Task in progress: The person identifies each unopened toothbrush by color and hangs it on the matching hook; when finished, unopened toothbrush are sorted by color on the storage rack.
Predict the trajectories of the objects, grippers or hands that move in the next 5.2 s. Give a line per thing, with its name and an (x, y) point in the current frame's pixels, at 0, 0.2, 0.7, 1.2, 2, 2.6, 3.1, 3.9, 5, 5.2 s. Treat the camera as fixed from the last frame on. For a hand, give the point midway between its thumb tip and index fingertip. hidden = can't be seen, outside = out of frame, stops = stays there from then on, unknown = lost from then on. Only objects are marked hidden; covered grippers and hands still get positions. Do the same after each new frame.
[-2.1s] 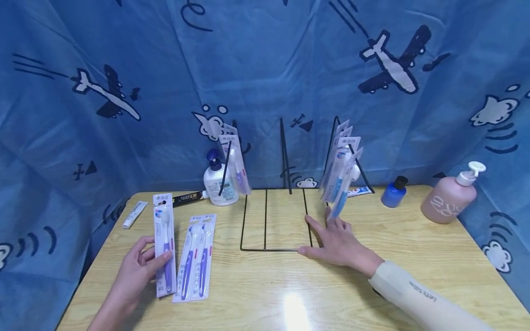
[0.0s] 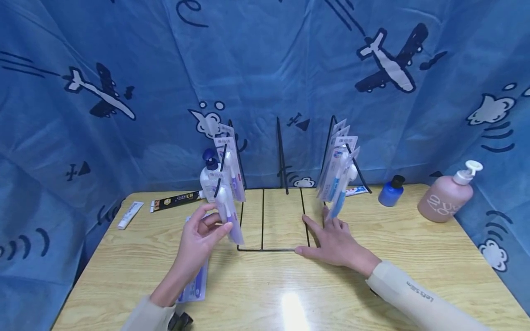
purple toothbrush in blister pack: (227, 208) (228, 192) (233, 176) stops
purple toothbrush in blister pack: (185, 293) (185, 293) (185, 293) (185, 293) (185, 293) (180, 262) (168, 264) (182, 233) (221, 202) (226, 191)
left hand: (229, 213) (230, 198) (235, 178) (227, 180) (187, 220) (186, 251) (179, 254) (188, 234) (224, 209) (227, 194)

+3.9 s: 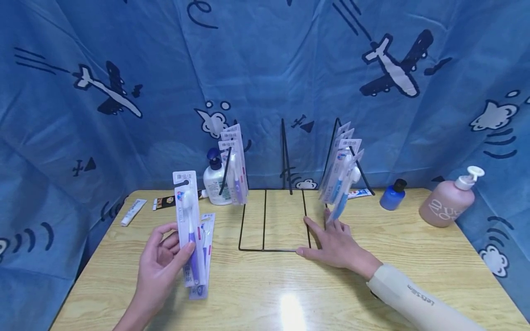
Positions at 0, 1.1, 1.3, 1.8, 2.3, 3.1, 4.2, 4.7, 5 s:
purple toothbrush in blister pack: (190, 229) (230, 199) (235, 189) (234, 179) (235, 190) stops
purple toothbrush in blister pack: (206, 255) (206, 255) (206, 255) (206, 255) (206, 255) (204, 259) (202, 284) (228, 265) (228, 240)
left hand: (192, 232) (228, 208) (231, 193) (230, 187) (216, 205) (204, 245) (206, 278) (222, 267) (226, 247)

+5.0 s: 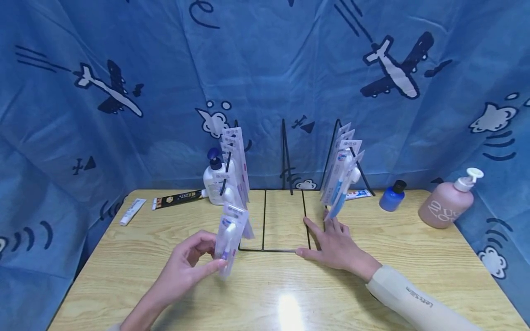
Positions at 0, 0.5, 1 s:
purple toothbrush in blister pack: (229, 239) (225, 220) hidden
left hand: (226, 247) (227, 231) unknown

